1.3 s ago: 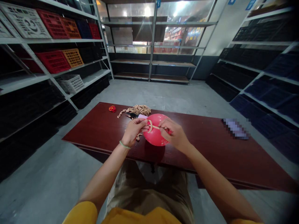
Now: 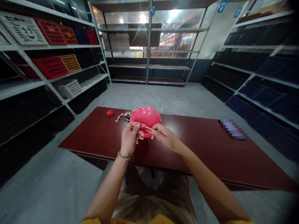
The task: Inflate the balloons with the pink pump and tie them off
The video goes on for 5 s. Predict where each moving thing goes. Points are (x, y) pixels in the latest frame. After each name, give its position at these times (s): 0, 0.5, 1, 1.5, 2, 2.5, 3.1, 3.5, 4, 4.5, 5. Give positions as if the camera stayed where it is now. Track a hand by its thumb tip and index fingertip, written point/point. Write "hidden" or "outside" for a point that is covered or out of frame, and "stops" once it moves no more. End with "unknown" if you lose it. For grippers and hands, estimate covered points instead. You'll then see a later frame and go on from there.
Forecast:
pink balloon with white print: (146, 119) (152, 117) (150, 126) (151, 131) (149, 137) (151, 140) (155, 147) (152, 142) (152, 140) (153, 144) (153, 144)
short beige cord: (147, 128) (150, 130) (148, 129) (150, 131) (151, 131) (149, 138) (140, 132) (142, 134) stops
left hand: (141, 124)/(141, 126) (146, 129)/(148, 127) (143, 126)/(141, 123) (150, 133)/(148, 135) (147, 133)/(147, 131) (150, 139)/(150, 139) (144, 135)/(142, 133) (144, 135)/(142, 134) (144, 137)/(140, 135) (146, 135)/(141, 134) (144, 134)/(145, 131)
right hand: (153, 130)/(153, 134) (155, 130)/(153, 130) (153, 131)/(152, 131) (151, 129)/(149, 132) (157, 126)/(156, 123) (143, 125)/(133, 122) (148, 134)/(146, 134) (148, 138)/(147, 141) (148, 134)/(146, 135) stops

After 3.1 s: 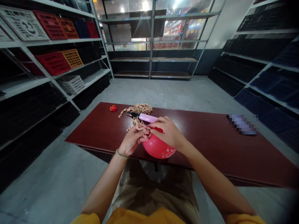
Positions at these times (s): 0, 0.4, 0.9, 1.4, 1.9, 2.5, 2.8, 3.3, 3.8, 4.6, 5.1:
pink balloon with white print: (159, 142) (156, 138) (156, 135) (156, 140) (156, 140) (159, 141) (159, 141) (162, 137) (160, 133) (162, 113) (181, 102)
short beige cord: (143, 127) (145, 130) (144, 132) (145, 131) (145, 132) (147, 132) (149, 131) (153, 129) (154, 128) (141, 127) (164, 107)
left hand: (147, 130)/(145, 129) (147, 131)/(145, 129) (147, 132)/(143, 130) (149, 131)/(145, 129) (147, 130)/(148, 127) (150, 130)/(149, 128) (152, 130)/(151, 128) (156, 128)/(154, 126) (155, 126)/(153, 125) (147, 124)/(145, 124) (140, 115)/(138, 112)
right hand: (151, 129)/(149, 129) (151, 134)/(151, 137) (151, 130)/(149, 131) (150, 131)/(151, 132) (150, 130)/(151, 132) (153, 129)/(151, 129) (156, 129)/(155, 130) (163, 129)/(162, 130) (166, 131)/(164, 133) (173, 122)/(177, 110) (187, 105)/(194, 106)

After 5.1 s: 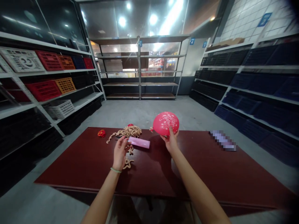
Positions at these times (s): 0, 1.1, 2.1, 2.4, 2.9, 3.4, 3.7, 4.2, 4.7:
red balloon with gold print: (101, 133) (101, 133) (109, 145) (116, 146) (123, 148) (108, 148) (111, 144) (112, 146) (111, 149)
pink hand pump: (137, 142) (137, 142) (137, 142) (137, 142) (133, 142) (141, 144) (145, 161) (143, 163) (137, 163)
left hand: (127, 141)/(125, 137) (86, 145)/(90, 144) (100, 144)/(107, 149) (113, 145)/(124, 147) (127, 146)/(129, 145) (113, 145)/(113, 142) (114, 142)/(113, 139) (117, 144)/(116, 141) (117, 144)/(120, 146)
right hand: (170, 127)/(178, 127) (107, 136)/(104, 135) (108, 136)/(106, 136) (119, 145)/(116, 145) (140, 146)/(139, 139) (147, 152)/(147, 143) (153, 170)/(148, 155) (151, 173)/(146, 158) (142, 173)/(142, 156)

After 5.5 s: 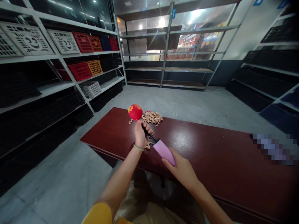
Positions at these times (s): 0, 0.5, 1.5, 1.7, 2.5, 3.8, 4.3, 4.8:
red balloon with gold print: (135, 112) (124, 110) (131, 118) (136, 120) (138, 115) (122, 110) (121, 110) (126, 112)
pink hand pump: (161, 149) (162, 157) (158, 153) (157, 152) (157, 150) (163, 155) (160, 152) (155, 149)
left hand: (141, 120)/(142, 124) (130, 116)/(131, 119) (139, 126)/(140, 130) (142, 128)/(143, 132) (144, 125)/(145, 129) (134, 119)/(134, 122) (135, 119)/(135, 121) (138, 122)/(139, 126)
right hand: (165, 158)/(166, 149) (168, 169)/(169, 157) (163, 162)/(163, 155) (161, 161)/(161, 154) (161, 160)/(162, 153) (169, 165)/(169, 157) (165, 163)/(165, 154) (160, 158)/(160, 152)

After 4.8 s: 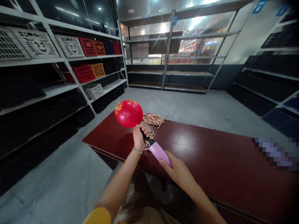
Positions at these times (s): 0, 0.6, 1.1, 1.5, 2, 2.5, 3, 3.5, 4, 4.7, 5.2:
red balloon with gold print: (129, 114) (124, 110) (141, 114) (128, 110) (137, 112) (136, 111) (123, 113) (134, 113) (128, 111) (132, 114) (132, 115)
pink hand pump: (157, 151) (164, 160) (160, 153) (167, 159) (163, 155) (163, 156) (167, 160) (158, 151) (165, 156) (162, 132) (169, 131)
left hand: (140, 124)/(141, 128) (132, 120)/(133, 123) (144, 126)/(144, 130) (137, 121)/(137, 125) (142, 125)/(142, 128) (144, 125)/(144, 128) (138, 122)/(138, 125) (145, 127)/(145, 131) (137, 122)/(139, 125) (136, 129)/(137, 132) (136, 129)/(138, 133)
right hand: (162, 160)/(162, 154) (170, 172)/(168, 162) (164, 163)/(163, 157) (173, 172)/(171, 164) (167, 167)/(167, 160) (165, 161)/(164, 157) (173, 172)/(170, 164) (162, 159)/(162, 154) (170, 167)/(169, 159) (172, 139)/(169, 131) (171, 140)/(170, 131)

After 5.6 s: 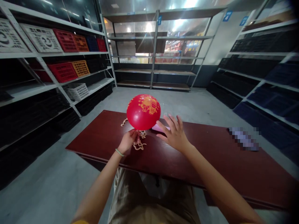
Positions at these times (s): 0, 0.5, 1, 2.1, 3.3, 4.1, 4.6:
red balloon with gold print: (143, 112) (182, 136) (178, 156) (168, 180) (140, 168) (165, 156) (168, 148)
short beige cord: hidden hidden hidden hidden (142, 129) (154, 124) (159, 129)
left hand: (140, 131)/(139, 136) (157, 140)/(157, 143) (156, 142)/(153, 147) (155, 144)/(158, 135) (125, 137)/(124, 139) (150, 131)/(150, 132) (158, 131)/(160, 131)
right hand: (159, 134)/(156, 122) (161, 145)/(158, 128) (158, 149)/(157, 144) (152, 143)/(150, 149) (141, 128)/(142, 129) (156, 120)/(154, 122) (166, 127)/(163, 130)

